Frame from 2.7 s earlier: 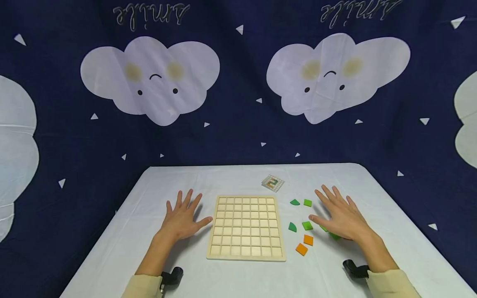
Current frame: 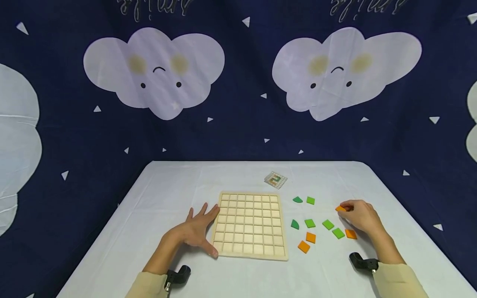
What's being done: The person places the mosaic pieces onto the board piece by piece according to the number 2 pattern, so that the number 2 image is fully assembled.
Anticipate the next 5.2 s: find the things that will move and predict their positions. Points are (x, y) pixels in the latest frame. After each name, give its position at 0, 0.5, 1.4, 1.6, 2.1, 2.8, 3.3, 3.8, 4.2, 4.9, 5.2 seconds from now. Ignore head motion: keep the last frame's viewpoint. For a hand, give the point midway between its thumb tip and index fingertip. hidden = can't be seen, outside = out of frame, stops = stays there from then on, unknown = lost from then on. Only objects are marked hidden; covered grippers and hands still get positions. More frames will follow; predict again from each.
orange square tile: (341, 209) (333, 205) (320, 205) (316, 204) (311, 204) (298, 204) (292, 205) (285, 203) (282, 203) (275, 202) (270, 200)
right hand: (342, 211) (333, 206) (319, 205) (316, 205) (310, 204) (298, 205) (292, 205) (284, 203) (281, 204) (274, 203) (270, 200)

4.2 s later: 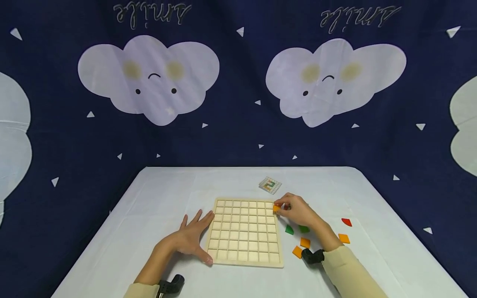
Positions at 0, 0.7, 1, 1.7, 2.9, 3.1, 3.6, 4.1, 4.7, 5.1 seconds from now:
orange square tile: (277, 208) (269, 207) (265, 205) (257, 207) (243, 208) (241, 209) (236, 211) stops
right hand: (276, 209) (269, 207) (264, 205) (256, 207) (242, 209) (240, 209) (235, 212) (235, 212) (241, 208) (251, 204)

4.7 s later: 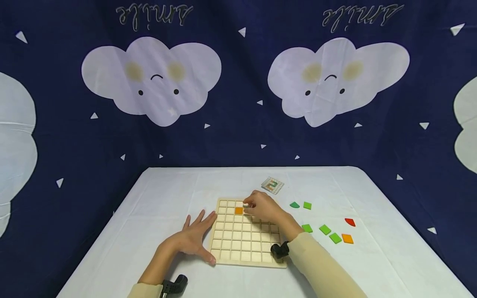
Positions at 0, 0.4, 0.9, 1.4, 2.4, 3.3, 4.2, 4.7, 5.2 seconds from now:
light green square tile: (307, 205) (307, 205) (307, 205) (307, 205) hidden (307, 206) (305, 204) (300, 202) (293, 201)
right hand: (244, 208) (254, 204) (266, 204) (275, 203) (298, 197) (308, 207) (306, 204) (301, 203) (294, 201)

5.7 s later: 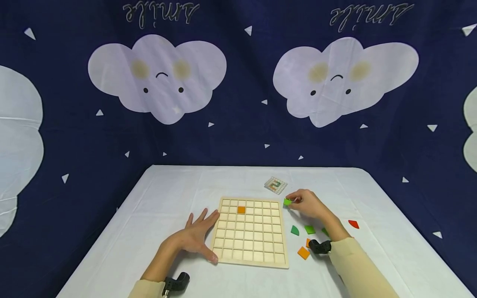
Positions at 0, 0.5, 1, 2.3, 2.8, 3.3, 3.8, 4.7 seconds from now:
light green square tile: (288, 202) (281, 204) (277, 205) (261, 207) (253, 208) (252, 208) stops
right hand: (288, 203) (281, 204) (277, 206) (261, 207) (254, 208) stops

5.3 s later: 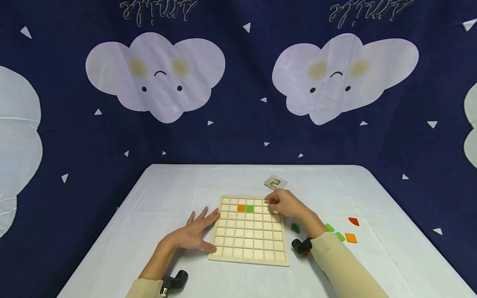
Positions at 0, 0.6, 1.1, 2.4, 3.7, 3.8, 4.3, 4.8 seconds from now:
dark green quarter-circle tile: hidden hidden hidden (297, 202) (295, 204) (294, 204) (290, 204) (286, 205)
right hand: (267, 204) (282, 198) (290, 202) (297, 203) (292, 205) (292, 204) (288, 204) (285, 206)

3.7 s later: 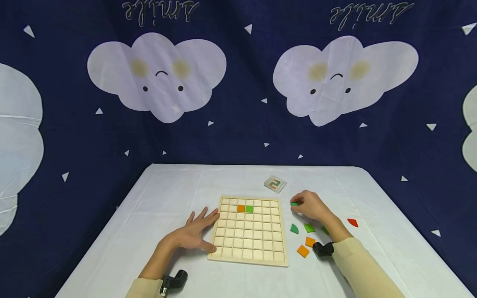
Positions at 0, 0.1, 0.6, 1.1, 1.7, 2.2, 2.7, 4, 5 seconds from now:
dark green quarter-circle tile: (294, 204) (294, 204) (290, 205) (286, 205) (280, 206) (273, 207) (267, 209) (258, 209) (257, 210)
right hand: (292, 205) (291, 205) (288, 205) (285, 207) (278, 208) (271, 209) (266, 210) (258, 210) (256, 210)

